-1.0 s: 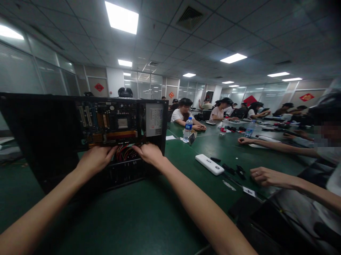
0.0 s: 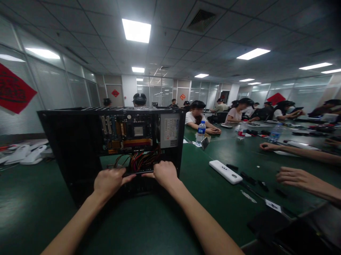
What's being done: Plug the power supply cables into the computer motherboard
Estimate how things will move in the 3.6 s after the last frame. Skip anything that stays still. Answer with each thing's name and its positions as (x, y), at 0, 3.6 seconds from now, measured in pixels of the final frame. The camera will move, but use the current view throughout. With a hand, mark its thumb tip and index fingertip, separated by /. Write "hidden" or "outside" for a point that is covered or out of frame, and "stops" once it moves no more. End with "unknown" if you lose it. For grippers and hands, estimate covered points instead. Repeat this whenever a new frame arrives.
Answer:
black open computer case: (121, 156) (45, 170)
right hand: (143, 174)/(157, 170) (110, 170)/(103, 183)

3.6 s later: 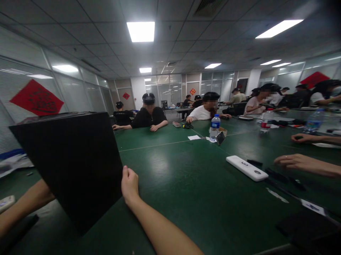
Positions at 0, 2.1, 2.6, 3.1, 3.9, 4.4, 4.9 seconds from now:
black open computer case: (75, 166) (150, 141) (151, 141) (146, 139) stops

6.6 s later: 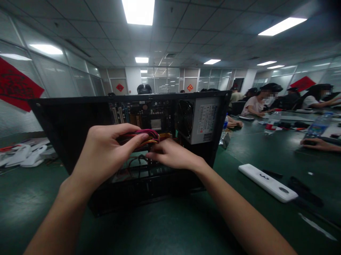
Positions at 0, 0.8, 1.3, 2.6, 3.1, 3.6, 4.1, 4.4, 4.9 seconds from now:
multicolored power cable bundle with black connector: (145, 135) (168, 146) (159, 146) (156, 164) (157, 160) (157, 158) (157, 158) stops
left hand: (149, 137)/(144, 134) (161, 155)/(160, 137) (162, 172)/(164, 131) (155, 184)/(163, 147) (158, 180)/(164, 143) (157, 175)/(162, 144) (158, 176)/(162, 146) stops
right hand: (146, 157)/(152, 162) (154, 157)/(162, 157) (154, 161)/(165, 162) (153, 187)/(155, 180) (157, 179)/(153, 174) (155, 175)/(151, 171) (154, 173)/(151, 171) (155, 175)/(152, 173) (157, 173)/(154, 173)

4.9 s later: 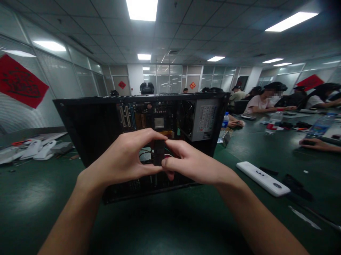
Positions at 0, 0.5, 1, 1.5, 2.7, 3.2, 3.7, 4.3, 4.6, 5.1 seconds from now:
multicolored power cable bundle with black connector: (163, 154) (166, 152) (166, 151) (165, 150) (162, 151) (164, 153) (167, 152) (168, 152) (169, 155) (165, 155)
left hand: (162, 167)/(167, 143) (169, 164)/(169, 143) (169, 162)/(169, 142) (166, 162)/(168, 140) (163, 165)/(165, 144) (163, 164)/(167, 144) (165, 163)/(170, 141) (167, 163)/(169, 140) (169, 168)/(170, 145) (162, 167)/(167, 146)
right hand: (162, 164)/(160, 164) (166, 162)/(165, 163) (166, 161)/(162, 161) (163, 163)/(155, 159) (154, 166)/(157, 164) (158, 165)/(153, 162) (160, 165)/(158, 162) (160, 167)/(165, 161) (165, 170)/(165, 166) (160, 171)/(162, 167)

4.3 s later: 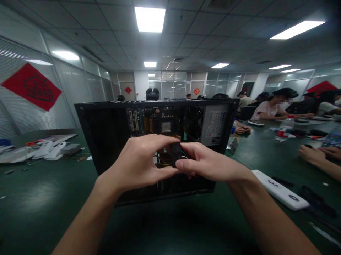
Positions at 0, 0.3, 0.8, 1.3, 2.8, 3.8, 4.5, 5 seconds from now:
multicolored power cable bundle with black connector: (178, 155) (180, 159) (176, 159) (176, 158) (179, 172) (177, 172) (174, 159) (173, 158)
left hand: (177, 167)/(179, 144) (180, 172)/(181, 149) (173, 171)/(177, 150) (173, 168)/(177, 148) (166, 167)/(166, 157) (166, 162)/(167, 154) (165, 150)/(169, 144) (166, 148)/(169, 146)
right hand: (172, 170)/(175, 164) (177, 173)/(175, 170) (173, 174)/(173, 170) (172, 171)/(174, 169) (169, 166)/(161, 163) (165, 162)/(161, 158) (169, 148)/(167, 148) (168, 149)/(165, 147)

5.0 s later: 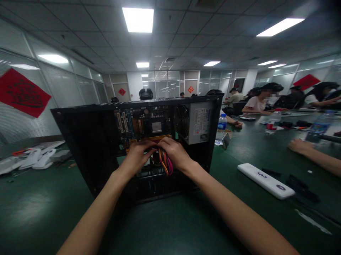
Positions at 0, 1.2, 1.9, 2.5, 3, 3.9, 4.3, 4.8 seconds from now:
multicolored power cable bundle with black connector: (165, 159) (160, 159) stops
left hand: (156, 149)/(159, 147) (152, 152)/(156, 150) (152, 153)/(154, 152) stops
right hand: (160, 150)/(156, 148) (166, 152)/(164, 151) (166, 153)/(164, 151) (166, 154)/(164, 152) (165, 155)/(163, 153) (164, 155)/(163, 153) (165, 156)/(162, 154) (161, 151)/(159, 151)

